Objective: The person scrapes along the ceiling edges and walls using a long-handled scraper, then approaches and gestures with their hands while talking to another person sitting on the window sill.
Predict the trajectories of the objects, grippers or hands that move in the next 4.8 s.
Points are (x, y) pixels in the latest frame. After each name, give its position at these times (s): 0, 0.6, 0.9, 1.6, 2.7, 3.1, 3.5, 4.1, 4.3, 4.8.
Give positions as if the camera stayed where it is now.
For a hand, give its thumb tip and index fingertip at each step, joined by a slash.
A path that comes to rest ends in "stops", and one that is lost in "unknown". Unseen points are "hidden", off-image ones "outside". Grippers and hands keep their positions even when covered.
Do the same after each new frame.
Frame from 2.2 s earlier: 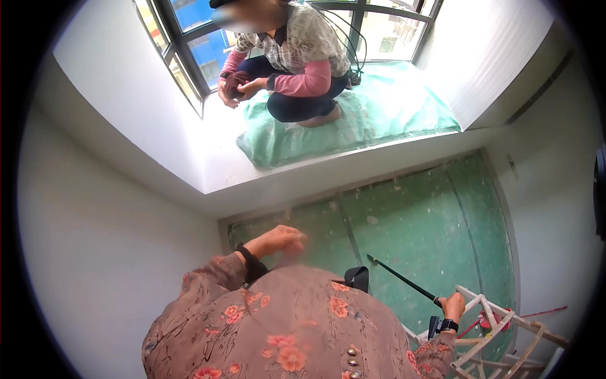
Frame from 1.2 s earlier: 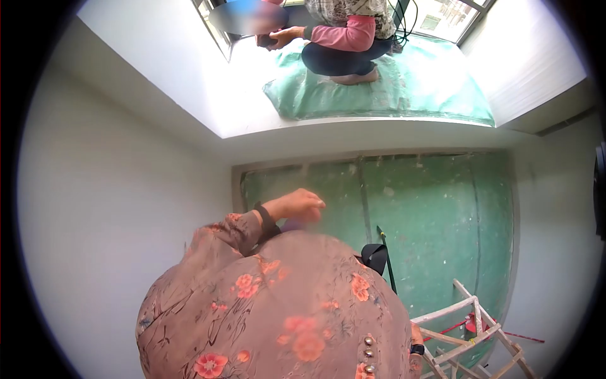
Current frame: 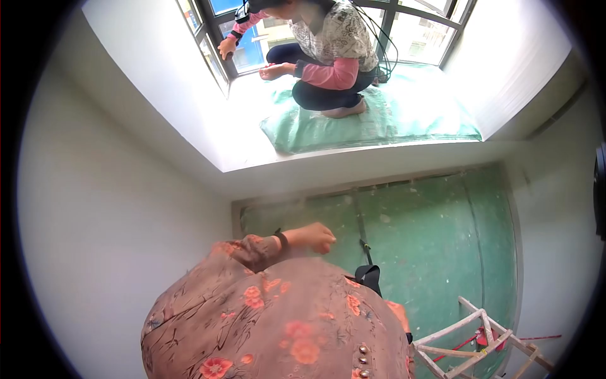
black long-handled scraper: (369, 260) (369, 257) (369, 257) (362, 243) (363, 272) (370, 233) (370, 245) (381, 263) stops
left hand: (333, 237)/(332, 241) (332, 238)/(332, 242) (350, 198)/(363, 183) (324, 202)/(329, 204) (333, 192)/(336, 195) (325, 95)/(332, 62) (328, 110)/(334, 94) (319, 94)/(338, 97) (330, 139)/(338, 144) (341, 181)/(342, 185)
right hand: (382, 301)/(380, 298) (379, 305)/(378, 302) (377, 301)/(377, 299) (366, 290)/(365, 291) (341, 309)/(339, 309) (331, 313)/(330, 317) (352, 303)/(352, 311) (388, 301)/(391, 305) (392, 301)/(393, 304) (391, 301)/(390, 308)

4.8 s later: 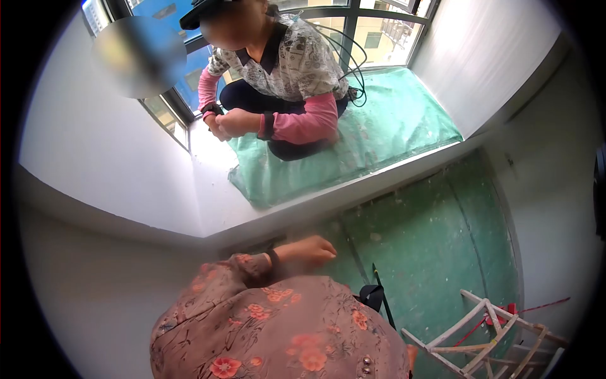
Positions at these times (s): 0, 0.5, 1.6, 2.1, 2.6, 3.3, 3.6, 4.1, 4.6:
black long-handled scraper: (386, 305) (392, 305) (380, 303) (380, 304) (380, 301) (373, 284) (373, 285) (374, 289) (377, 289)
left hand: (333, 254)/(333, 254) (337, 260)/(338, 260) (316, 252)/(317, 254) (316, 256)/(311, 258) (313, 253)/(310, 258) (304, 228)/(307, 229) (307, 229)/(310, 229) (310, 235)/(314, 232) (305, 177)/(304, 179)
right hand: (399, 341)/(399, 345) (409, 334)/(408, 340) (388, 331)/(388, 338) (387, 330)/(389, 338) (387, 328)/(391, 335) (382, 306)/(385, 316) (380, 306)/(384, 316) (382, 311)/(386, 322) (387, 312)/(391, 322)

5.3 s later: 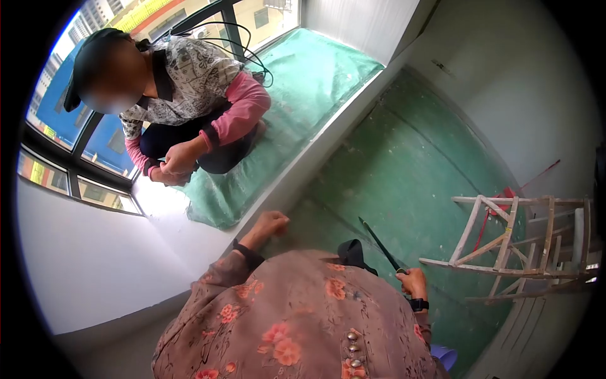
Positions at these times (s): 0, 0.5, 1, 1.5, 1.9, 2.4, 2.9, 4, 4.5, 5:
black long-handled scraper: (383, 249) (378, 258) (400, 250) (400, 246) (399, 248) (398, 247) (395, 243) (388, 235) (382, 229) (379, 227)
left hand: (287, 217)/(286, 221) (306, 225)/(305, 228) (268, 183)/(287, 160) (191, 172)/(231, 146) (211, 171)/(250, 154) (222, 169)/(248, 155) (185, 171)/(191, 169) (180, 157)/(186, 141) (105, 140)/(106, 131) (124, 153)/(126, 145)
right hand: (397, 273)/(404, 278) (391, 305)/(394, 309) (425, 270)/(428, 269) (427, 262)/(431, 261) (423, 265)/(428, 263) (423, 262)/(427, 261) (421, 252)/(425, 251) (419, 238)/(423, 242) (413, 229)/(418, 233) (412, 226)/(415, 229)

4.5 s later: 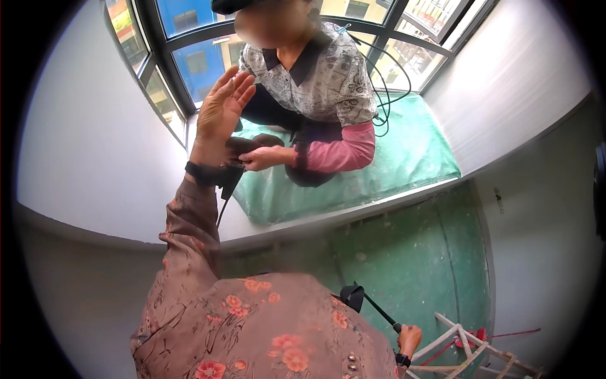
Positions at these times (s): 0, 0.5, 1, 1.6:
black long-handled scraper: (381, 310) (379, 307) (380, 311) (382, 325)
left hand: (232, 74)/(237, 65) (243, 106)/(249, 99) (302, 202)/(304, 201) (342, 240)/(341, 240)
right hand: (404, 325)/(404, 330) (404, 322)/(404, 325) (406, 330)/(405, 335) (397, 361)/(397, 363)

